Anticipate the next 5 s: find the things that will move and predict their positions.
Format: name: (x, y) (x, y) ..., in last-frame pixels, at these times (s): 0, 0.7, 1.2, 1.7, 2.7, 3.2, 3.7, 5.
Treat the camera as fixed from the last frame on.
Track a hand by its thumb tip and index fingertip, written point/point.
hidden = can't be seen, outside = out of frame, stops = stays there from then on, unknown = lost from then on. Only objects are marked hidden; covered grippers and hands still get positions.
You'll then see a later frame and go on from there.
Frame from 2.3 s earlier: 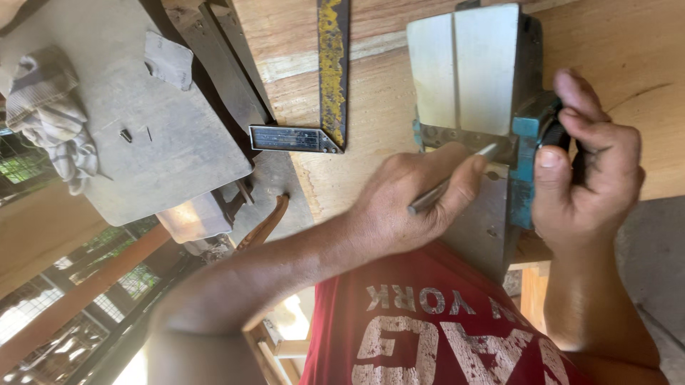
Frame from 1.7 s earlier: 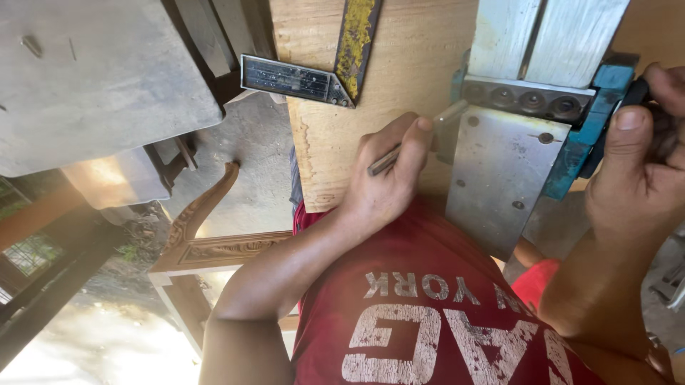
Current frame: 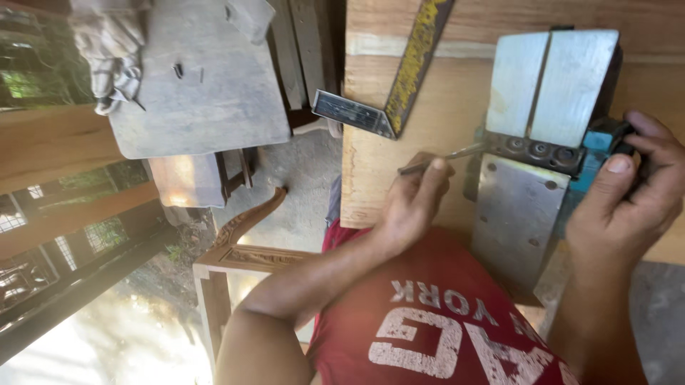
teal electric planer with metal sole: (535, 163) (539, 184) (539, 184) (539, 184) (524, 162) (529, 164) (533, 166) (536, 175)
metal T-handle socket wrench: (439, 160) (390, 189) stops
small dark bolt: (179, 71) (174, 103) hidden hidden hidden hidden hidden hidden
left hand: (444, 159)/(452, 174) (181, 93)/(172, 84) (205, 87)/(197, 78) (574, 159)/(581, 134) (515, 132)/(519, 121) (520, 136)/(531, 127) (520, 134)/(531, 123) (516, 146)/(527, 135)

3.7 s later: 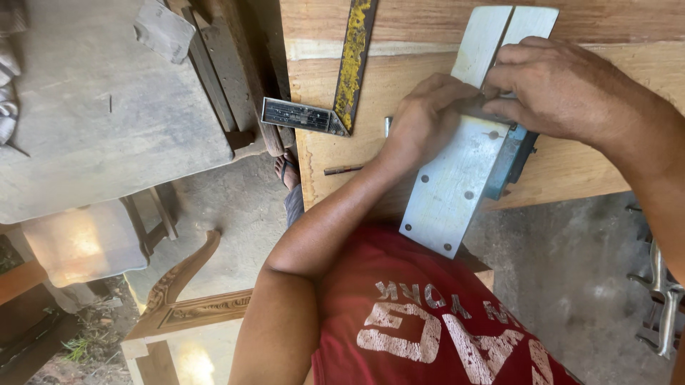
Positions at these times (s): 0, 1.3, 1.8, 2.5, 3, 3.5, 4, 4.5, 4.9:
teal electric planer with metal sole: (482, 126) (486, 132) (491, 133) (490, 133) (490, 132) (488, 137) (487, 139) (482, 145) (479, 151)
left hand: (466, 102)/(472, 91) (465, 112)/(472, 101) (470, 115)/(468, 100) (469, 118)/(476, 111) (471, 115)/(479, 103) (474, 117)/(474, 110) (469, 121)/(475, 112) (464, 120)/(469, 110) (456, 125)/(456, 118)
right hand: (489, 116)/(492, 97) (493, 125)/(487, 110) (490, 127)/(492, 100) (490, 131)/(495, 106) (496, 129)/(491, 115) (494, 132)/(501, 115) (486, 139)/(497, 115) (483, 143)/(481, 129) (473, 131)/(478, 128)

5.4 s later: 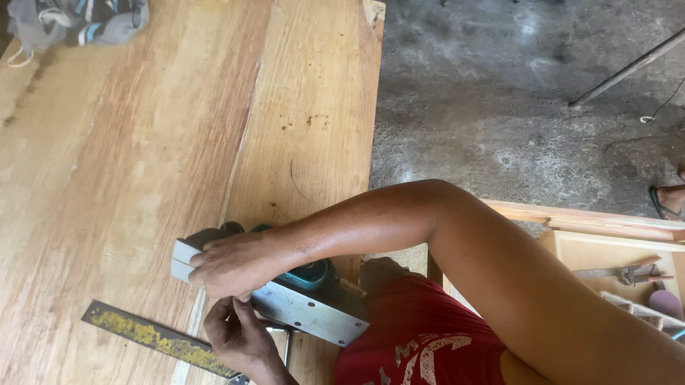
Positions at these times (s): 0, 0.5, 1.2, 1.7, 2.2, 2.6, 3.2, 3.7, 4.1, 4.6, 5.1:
teal electric planer with metal sole: (273, 287) (273, 292) (270, 297) (270, 295) (270, 294) (263, 294) (211, 291) (230, 272) (219, 282) (222, 278) (233, 282)
metal T-handle socket wrench: (288, 338) (288, 338) (288, 338) (288, 338) (288, 338) (288, 338) (222, 325) (200, 351) (182, 307) (224, 305) (191, 305)
left hand: (241, 298)/(231, 299) (237, 298)/(229, 295) (234, 303)/(226, 299) (236, 302)/(228, 302) (233, 300)/(224, 298) (227, 297)/(221, 295) (226, 361)/(219, 349) (179, 363)/(175, 357) (162, 313)/(179, 297) (205, 308)/(203, 301) (107, 317)/(126, 318)
right hand: (245, 295)/(233, 287) (233, 292)/(233, 290) (231, 301)/(227, 298) (225, 298)/(227, 294) (233, 299)/(228, 293) (216, 300)/(217, 295) (198, 294)/(194, 276) (218, 278)/(218, 250) (205, 237)/(200, 222) (209, 297)/(195, 286) (203, 293)/(204, 292)

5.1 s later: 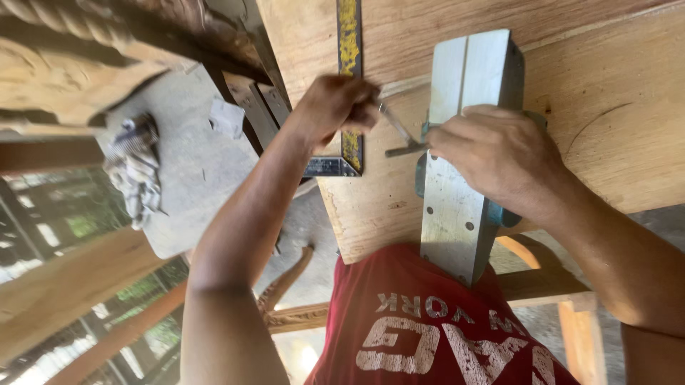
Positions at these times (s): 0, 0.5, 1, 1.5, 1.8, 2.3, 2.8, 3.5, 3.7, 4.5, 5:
teal electric planer with metal sole: (469, 158) (458, 157) (474, 152) (454, 192) (453, 183) (484, 174) (489, 133) (482, 137) (495, 136) (502, 137) (501, 140)
metal T-handle socket wrench: (405, 139) (390, 167) (445, 150) (458, 179) (479, 175) (474, 165) (425, 115) (437, 122) (436, 103) (476, 144) (443, 145)
left hand: (369, 87)/(374, 100) (389, 196)/(401, 197) (461, 256)/(453, 231) (468, 98)/(472, 101) (576, 109)/(571, 103) (401, 167)/(405, 166) (425, 111)/(420, 146) (440, 122)/(426, 128) (419, 119)/(418, 134) (459, 140)/(449, 158) (414, 145)/(430, 174)
right hand: (443, 142)/(442, 141) (433, 140)/(434, 137) (470, 140)/(447, 131) (409, 179)/(422, 180) (406, 174)/(419, 174) (431, 169)/(437, 173) (552, 107)/(569, 68) (531, 114)/(541, 71) (532, 110)/(535, 66) (537, 107)/(535, 67) (534, 112)/(529, 71)

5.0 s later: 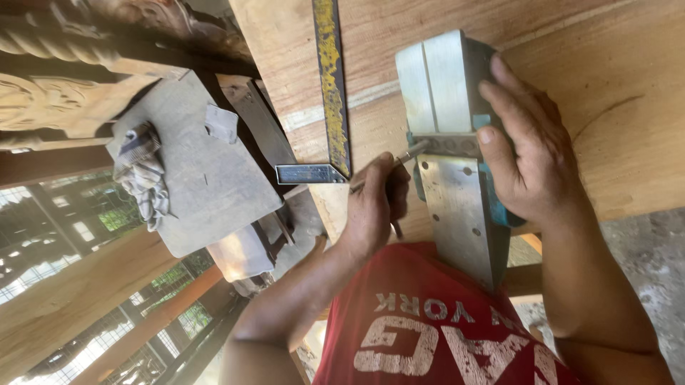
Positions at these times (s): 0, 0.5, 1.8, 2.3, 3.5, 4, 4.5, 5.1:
metal T-handle socket wrench: (390, 168) (399, 174) (391, 167) (394, 167) (411, 172) (372, 202) (398, 242) (408, 186)
left hand: (380, 155)/(397, 184) (420, 170)/(412, 174) (399, 152)/(406, 176) (404, 155)/(408, 184) (423, 156)/(429, 188) (391, 201)/(402, 210) (401, 237)/(419, 246) (421, 174)/(434, 202)
right hand: (486, 133)/(485, 89) (485, 131)/(488, 88) (479, 122)/(481, 79) (482, 129)/(481, 82) (484, 124)/(485, 80) (568, 125)/(560, 89) (571, 219)/(576, 185) (481, 164)/(484, 115)

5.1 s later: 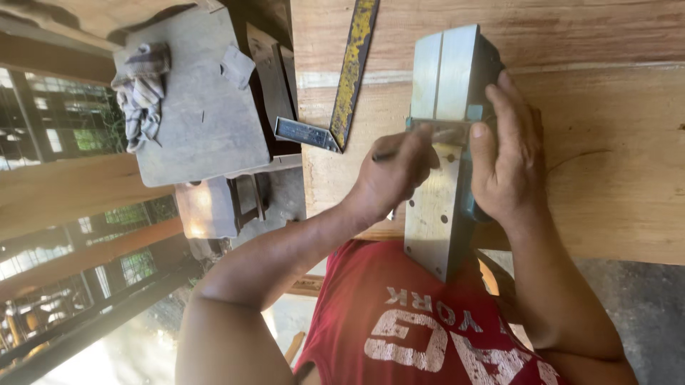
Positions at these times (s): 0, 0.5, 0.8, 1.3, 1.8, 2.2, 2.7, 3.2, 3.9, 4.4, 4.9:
metal T-handle socket wrench: (411, 145) (400, 136) (399, 130) (408, 130) (388, 132) (394, 139) (396, 130) (392, 125) (379, 129) (365, 128) (371, 126)
left hand: (425, 134)/(430, 166) (410, 127)/(418, 134) (408, 116)/(413, 140) (427, 122)/(430, 134) (396, 119)/(399, 151) (400, 119)/(405, 153) (417, 112)/(404, 133) (401, 114)/(404, 138) (397, 118)/(390, 138) (369, 114)/(373, 145) (387, 120)/(372, 138)
right hand: (481, 128)/(492, 91) (475, 108)/(483, 74) (472, 104)/(477, 70) (470, 108)/(477, 76) (472, 108)/(475, 73) (471, 107)/(476, 74) (474, 106)/(479, 70) (472, 102)/(475, 67) (469, 107)/(474, 71) (465, 105)/(469, 69) (469, 113)/(475, 75)

